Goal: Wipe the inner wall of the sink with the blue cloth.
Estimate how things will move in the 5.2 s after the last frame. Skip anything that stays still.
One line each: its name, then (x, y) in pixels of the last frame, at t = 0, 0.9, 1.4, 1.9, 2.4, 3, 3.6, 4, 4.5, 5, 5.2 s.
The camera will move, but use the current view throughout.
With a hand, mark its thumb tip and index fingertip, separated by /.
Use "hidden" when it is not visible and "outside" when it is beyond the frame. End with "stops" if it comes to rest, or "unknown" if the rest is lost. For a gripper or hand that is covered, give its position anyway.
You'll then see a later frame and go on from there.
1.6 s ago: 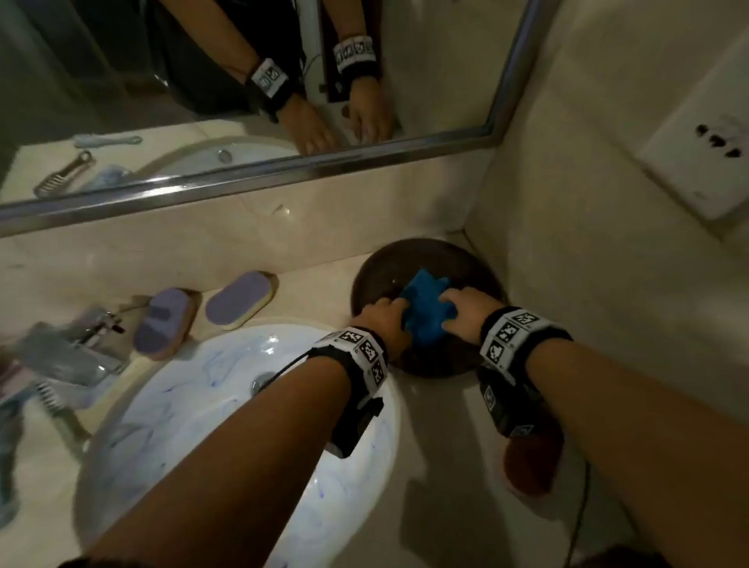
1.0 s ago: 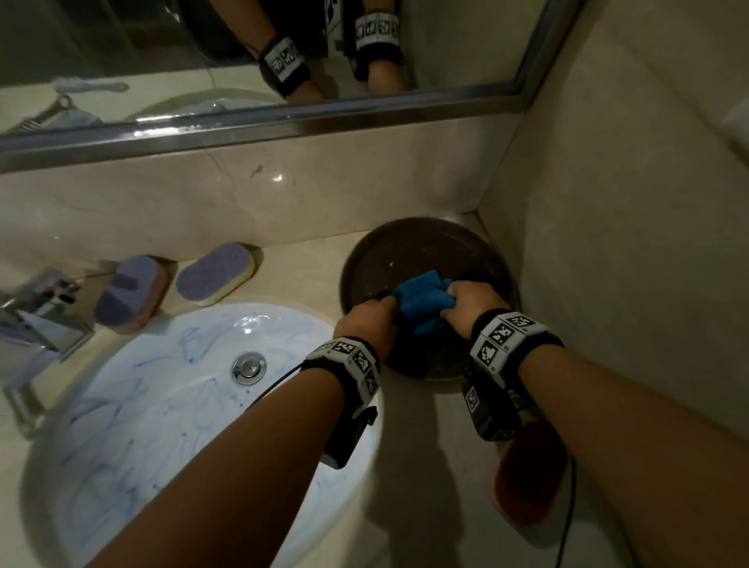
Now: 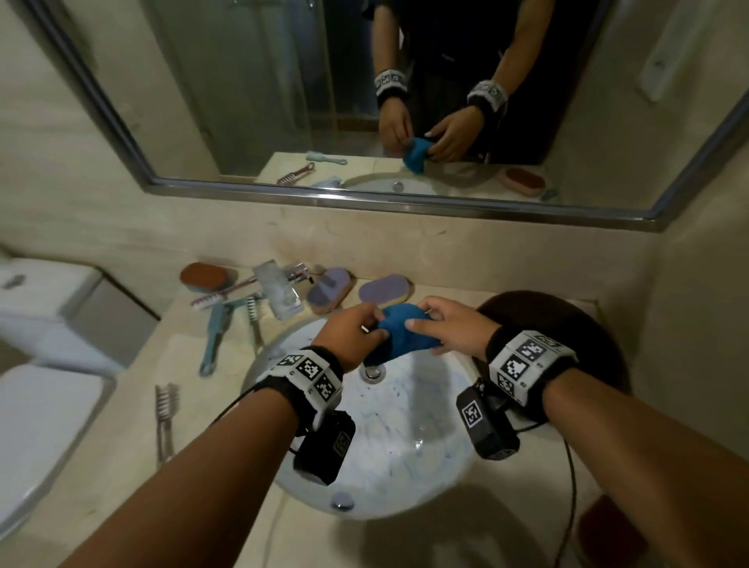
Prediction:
blue cloth: (403, 330) (260, 345) (274, 341) (286, 345) (273, 345) (304, 370) (275, 374) (270, 377) (277, 365) (284, 358) (271, 396)
left hand: (385, 328)/(383, 323) (265, 357)/(254, 335) (259, 353)/(260, 304) (268, 349)/(266, 339) (261, 351)/(258, 335) (235, 401)/(245, 351) (233, 415)/(248, 345) stops
right hand: (404, 322)/(407, 317) (264, 340)/(274, 331) (285, 353)/(281, 310) (293, 332)/(302, 324) (270, 365)/(274, 333) (307, 368)/(303, 354) (274, 375)/(277, 363) (268, 375)/(274, 360) (272, 364)/(278, 353) (279, 357)/(288, 346) (270, 399)/(271, 382)

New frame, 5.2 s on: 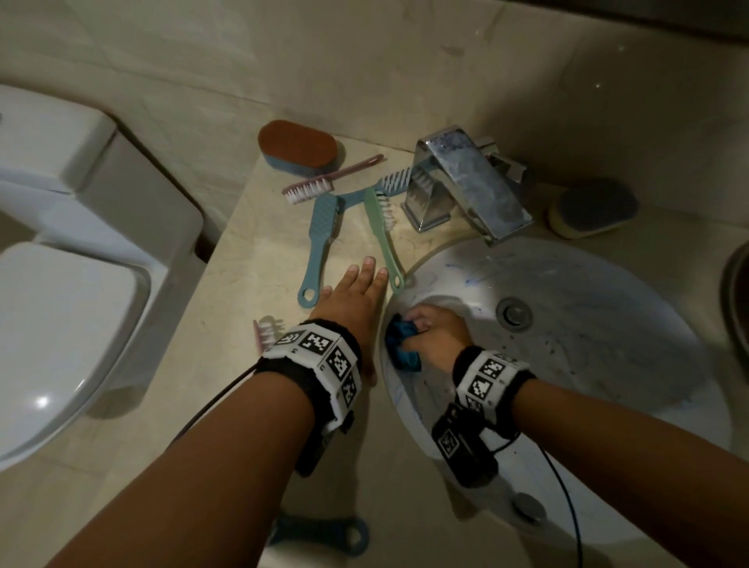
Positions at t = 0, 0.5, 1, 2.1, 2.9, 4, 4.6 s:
blue cloth: (403, 343) (407, 318) (410, 313) (407, 396) (405, 393) (408, 383) (413, 314)
left hand: (371, 379)/(382, 265) (372, 376)/(382, 263) (372, 377)/(382, 264) (374, 425)/(365, 294) (373, 428)/(366, 292) (373, 428)/(369, 289) (373, 404)/(372, 276)
right hand: (401, 347)/(402, 324) (404, 314)/(410, 297) (406, 313)/(408, 292) (406, 405)/(405, 393) (411, 397)/(407, 393) (414, 384)/(415, 387) (407, 308)/(418, 298)

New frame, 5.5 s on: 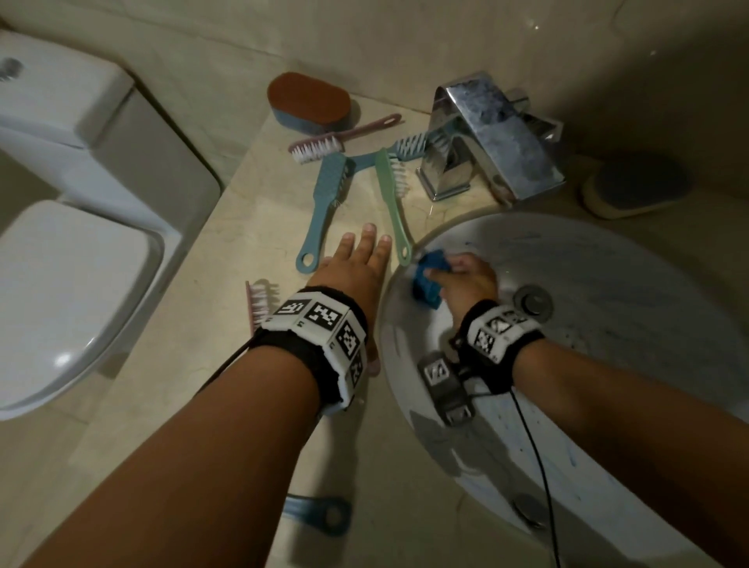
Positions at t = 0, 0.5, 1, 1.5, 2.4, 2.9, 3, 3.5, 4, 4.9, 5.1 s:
blue cloth: (429, 278) (428, 275) (449, 262) (441, 275) (412, 353) (418, 346) (426, 308) (442, 299) (447, 299) (422, 367) (421, 349)
right hand: (429, 272)/(439, 263) (430, 271)/(436, 260) (450, 257)/(459, 249) (442, 273)/(444, 261) (424, 349)/(400, 336) (421, 344)/(415, 335) (435, 308)/(426, 296) (447, 299)/(439, 290) (454, 307)/(444, 290) (427, 369)/(421, 360) (429, 345)/(417, 336)

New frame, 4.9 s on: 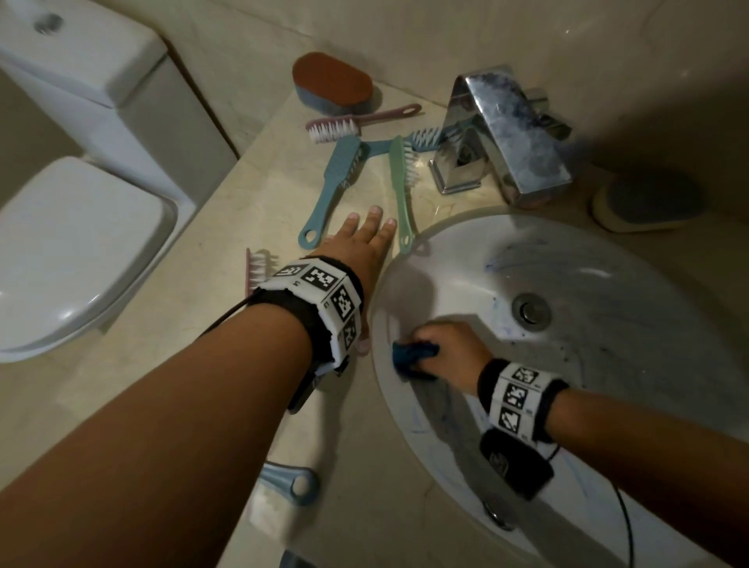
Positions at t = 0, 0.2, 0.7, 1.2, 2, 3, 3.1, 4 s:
blue cloth: (412, 358) (412, 340) (401, 350) (399, 379) (428, 432) (403, 312) (431, 269) (536, 250)
left hand: (356, 341)/(389, 216) (359, 338)/(390, 217) (365, 401)/(371, 261) (363, 399)/(371, 259) (363, 400)/(373, 261) (366, 364)/(382, 234) stops
right hand: (416, 361)/(412, 351) (421, 337)/(410, 328) (408, 352)/(404, 349) (406, 386)/(387, 369) (438, 431)/(417, 424) (409, 309)/(405, 292) (429, 266)/(441, 252) (543, 239)/(551, 246)

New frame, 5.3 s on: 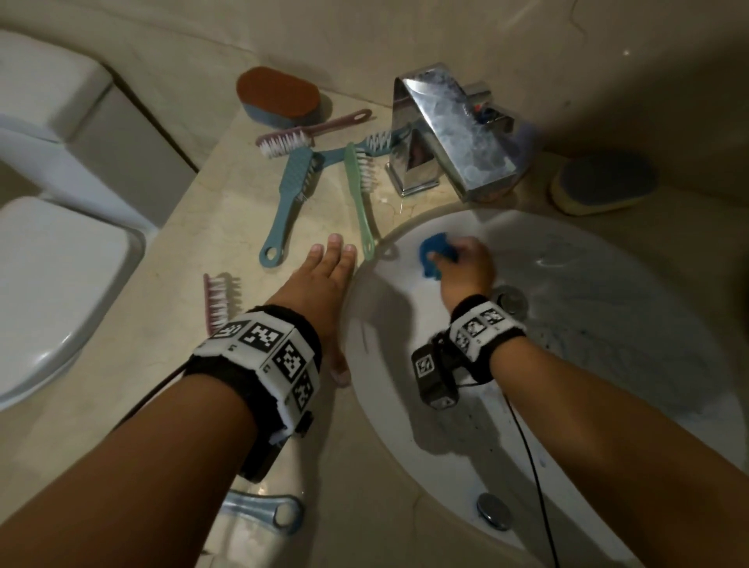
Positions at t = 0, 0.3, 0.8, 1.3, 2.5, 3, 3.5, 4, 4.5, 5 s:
blue cloth: (437, 254) (395, 269) (467, 362) (525, 390) (551, 371) (529, 322) (541, 436) (546, 396) (519, 380) (571, 375)
left hand: (343, 378)/(347, 240) (342, 372)/(346, 238) (365, 367)/(358, 268) (531, 398)/(510, 323) (462, 305)/(472, 301) (406, 251)/(397, 262) (495, 222)/(530, 223) (590, 427)/(537, 271) (464, 284)/(478, 278) (506, 348)/(493, 246)
right hand: (436, 256)/(444, 247) (394, 276)/(397, 259) (475, 358)/(465, 342) (566, 351)/(562, 308) (632, 307)/(588, 298) (699, 279)/(696, 322) (521, 382)/(523, 369) (609, 253)/(560, 265) (596, 329)/(581, 221) (579, 298)/(576, 306)

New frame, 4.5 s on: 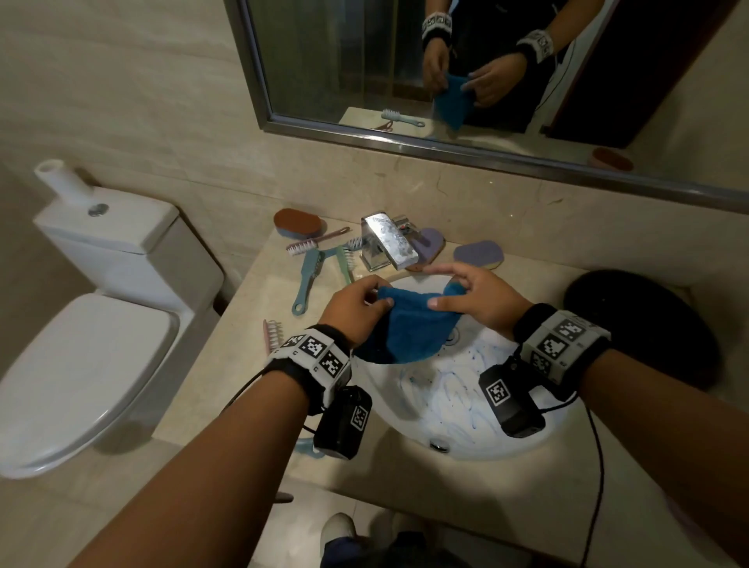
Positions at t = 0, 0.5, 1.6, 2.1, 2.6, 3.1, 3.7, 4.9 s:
blue cloth: (411, 324) (429, 322) (412, 327) (367, 350) (361, 351) (377, 319) (388, 313) (382, 400)
left hand: (389, 294)/(394, 292) (404, 313)/(400, 282) (351, 348)/(346, 299) (343, 380)/(343, 307) stops
right hand: (426, 301)/(420, 271) (426, 295)/(426, 298) (417, 325)/(409, 312) (363, 354)/(359, 347) (357, 360)/(354, 347) (377, 318)/(380, 312) (382, 315)/(387, 308) (386, 398)/(378, 395)

